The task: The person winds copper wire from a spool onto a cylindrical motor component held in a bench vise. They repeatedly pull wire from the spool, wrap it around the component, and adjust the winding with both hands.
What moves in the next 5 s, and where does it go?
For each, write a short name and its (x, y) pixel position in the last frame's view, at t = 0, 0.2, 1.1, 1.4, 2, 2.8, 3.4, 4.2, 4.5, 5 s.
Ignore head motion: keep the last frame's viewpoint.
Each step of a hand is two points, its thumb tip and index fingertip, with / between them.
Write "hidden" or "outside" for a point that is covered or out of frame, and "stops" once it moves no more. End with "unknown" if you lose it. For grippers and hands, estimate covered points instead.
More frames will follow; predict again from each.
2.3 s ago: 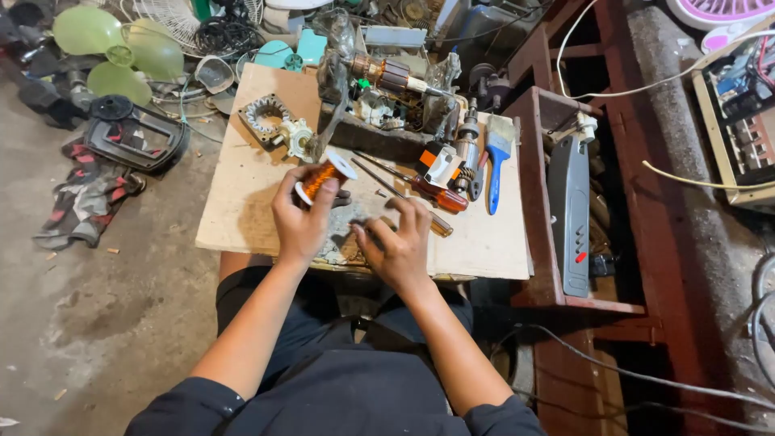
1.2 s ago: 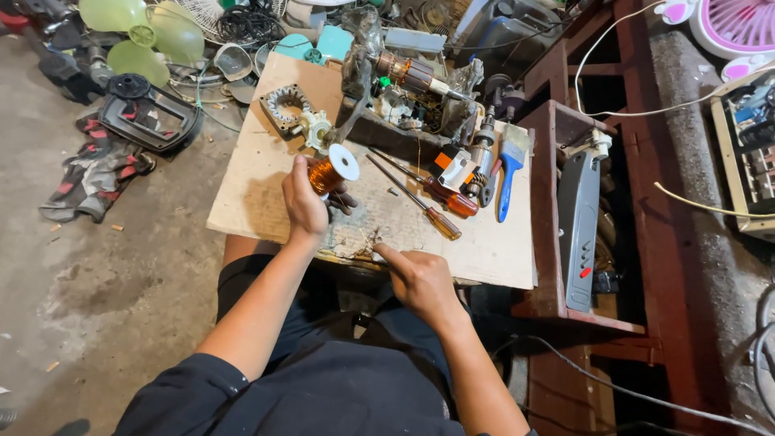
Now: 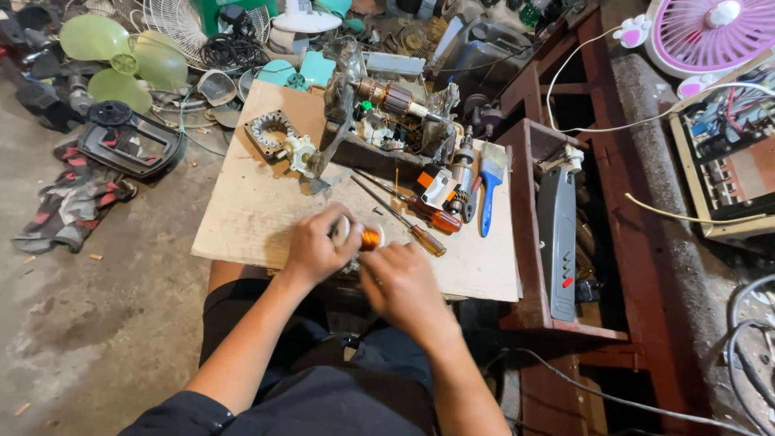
white spool of copper wire: (363, 237) (351, 267) (370, 251) (358, 271) (339, 287) (310, 204) (331, 278) (358, 238) (354, 273) (320, 245)
left hand: (365, 230)/(355, 227) (353, 242)/(353, 253) (372, 249)/(365, 242) (359, 252)/(358, 259) (333, 261)/(339, 249) (285, 186)/(311, 198) (341, 248)/(354, 255) (364, 231)/(363, 231) (361, 248)/(357, 256) (314, 220)/(339, 232)
right hand: (357, 269)/(362, 264) (369, 246)/(370, 242) (366, 274)/(369, 271) (373, 242)/(376, 233) (352, 258)/(339, 237) (348, 240)/(347, 232) (363, 240)/(378, 231) (360, 241)/(369, 240) (336, 218)/(344, 216) (354, 238)/(363, 245)

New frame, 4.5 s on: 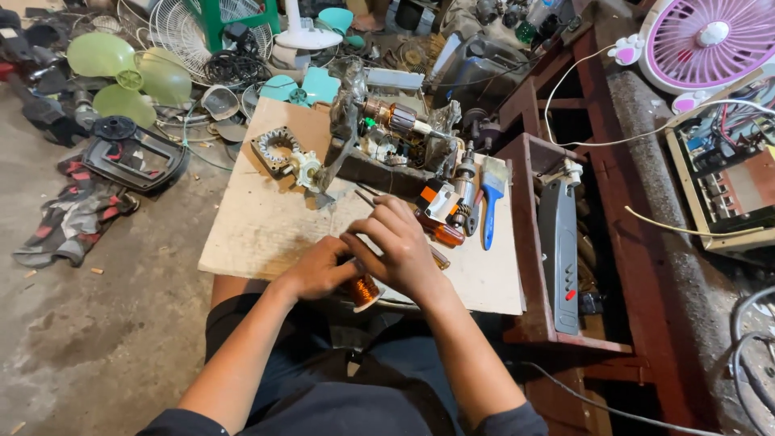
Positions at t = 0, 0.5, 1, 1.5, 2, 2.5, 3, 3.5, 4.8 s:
white spool of copper wire: (360, 288) (326, 261) (348, 237) (348, 272) (331, 255) (330, 211) (357, 236) (361, 260) (323, 239)
left hand: (366, 264)/(362, 272) (320, 236)/(344, 248) (345, 229)/(340, 228) (352, 251)/(349, 263) (321, 228)/(341, 239) (317, 207)/(317, 204) (367, 235)/(352, 227) (366, 239)/(369, 247) (312, 221)/(335, 225)
right hand: (343, 235)/(351, 233) (360, 253)/(367, 260) (349, 275)/(351, 269) (365, 260)/(377, 249) (351, 242)/(349, 240) (342, 246)/(338, 224) (362, 254)/(369, 252) (376, 228)/(388, 228) (362, 236)/(376, 241)

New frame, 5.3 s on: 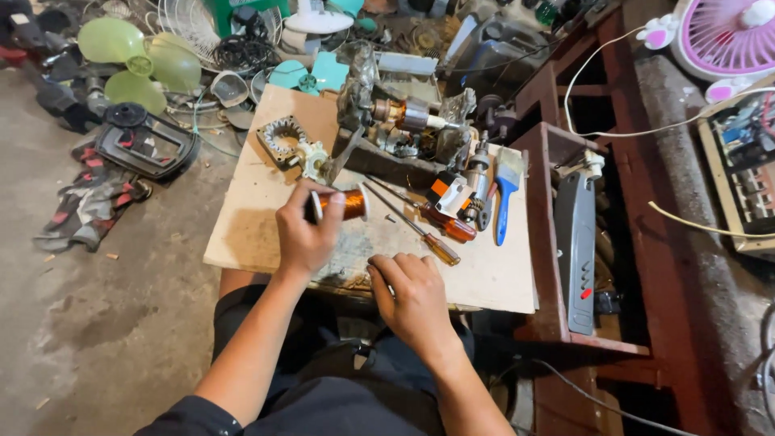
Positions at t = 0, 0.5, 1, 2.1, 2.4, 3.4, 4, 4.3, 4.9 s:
white spool of copper wire: (341, 205) (350, 260) (358, 222) (356, 181) (368, 178) (378, 178) (372, 176) (375, 178) (373, 196)
cylindrical motor armature with copper windings: (414, 116) (414, 116) (414, 116) (414, 116) (414, 116) (410, 99) (407, 91) (405, 89) (421, 107)
left hand: (341, 197)/(336, 198) (340, 228)/(361, 241) (371, 227)/(347, 213) (375, 186)/(348, 176) (381, 176)/(361, 171) (395, 193)/(380, 184) (390, 190)/(374, 182) (396, 194)/(379, 189) (398, 211)/(377, 202)
right hand: (371, 270)/(371, 264) (383, 243)/(381, 237) (363, 262)/(367, 258) (379, 203)/(374, 191) (383, 200)/(381, 194) (413, 130)/(401, 88) (402, 117)/(399, 77) (403, 106)/(396, 79) (400, 175)/(392, 165)

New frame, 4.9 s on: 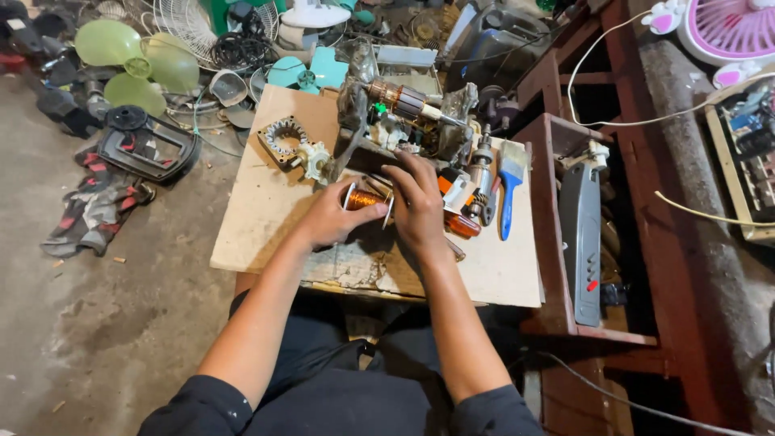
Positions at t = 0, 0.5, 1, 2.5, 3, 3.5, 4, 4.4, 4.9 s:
white spool of copper wire: (367, 202) (371, 213) (367, 212) (341, 193) (362, 196) (366, 203) (354, 203) (359, 204) (358, 209)
left hand: (393, 215)/(372, 207) (397, 223)/(372, 220) (380, 216)/(362, 211) (338, 187)/(345, 192) (371, 210)/(356, 182) (373, 216)/(365, 185) (359, 215)/(361, 182) (373, 218)/(362, 187) (371, 225)/(365, 195)
right hand: (393, 177)/(384, 169) (398, 188)/(391, 176) (393, 160)/(396, 134) (356, 220)/(363, 187) (378, 211)/(391, 172) (393, 211)/(383, 166) (372, 137)/(377, 124) (409, 168)/(419, 146) (400, 178)/(389, 177)

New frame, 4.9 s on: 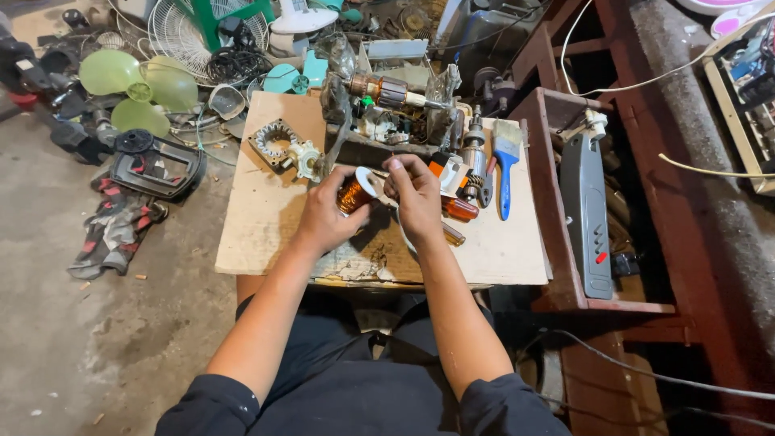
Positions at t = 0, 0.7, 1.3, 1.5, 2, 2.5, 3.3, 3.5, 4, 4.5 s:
white spool of copper wire: (356, 194) (369, 201) (377, 206) (374, 204) (367, 179) (372, 193) (376, 197) (371, 201) (385, 202) (344, 193)
left hand: (370, 210)/(363, 179) (378, 217)/(370, 191) (386, 220)/(387, 190) (392, 217)/(380, 186) (369, 191)/(362, 169) (369, 211)/(372, 171) (367, 190)/(363, 180) (362, 190)/(364, 184) (377, 190)/(380, 184) (345, 181)/(321, 190)
right hand: (396, 161)/(385, 160) (367, 180)/(365, 178) (397, 176)/(391, 175) (393, 178)/(395, 172) (373, 190)/(387, 168) (369, 198)/(385, 174) (366, 204)/(370, 170) (387, 149)/(392, 138) (410, 125)/(403, 124) (359, 177)/(359, 174)

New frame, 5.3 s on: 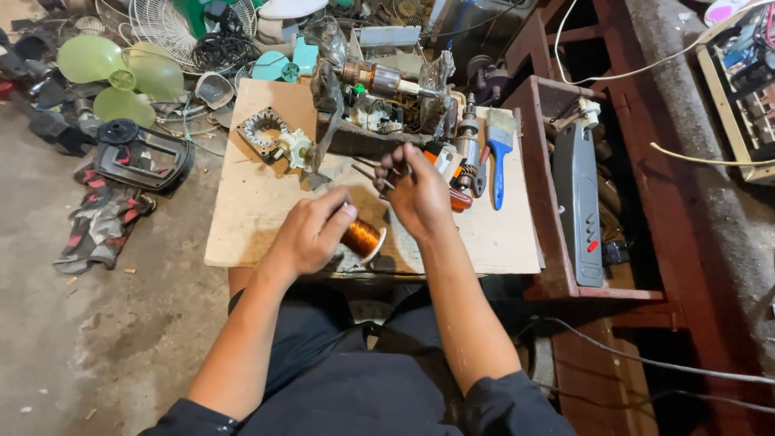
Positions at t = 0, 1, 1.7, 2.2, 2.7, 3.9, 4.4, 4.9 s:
white spool of copper wire: (360, 237) (346, 183) (365, 242) (365, 238) (342, 168) (303, 159) (359, 224) (340, 160)
left hand: (356, 213)/(355, 218) (345, 169)/(337, 176) (373, 231)/(355, 221) (374, 224)/(356, 224) (332, 162)/(323, 168) (279, 155)/(288, 162) (367, 228)/(352, 213) (321, 160)/(325, 165)
right hand: (408, 146)/(396, 155) (375, 162)/(358, 157) (400, 145)/(391, 138) (404, 108)/(393, 101) (387, 151)/(378, 141) (358, 176)/(348, 179) (398, 142)/(385, 129) (405, 175)/(393, 172)

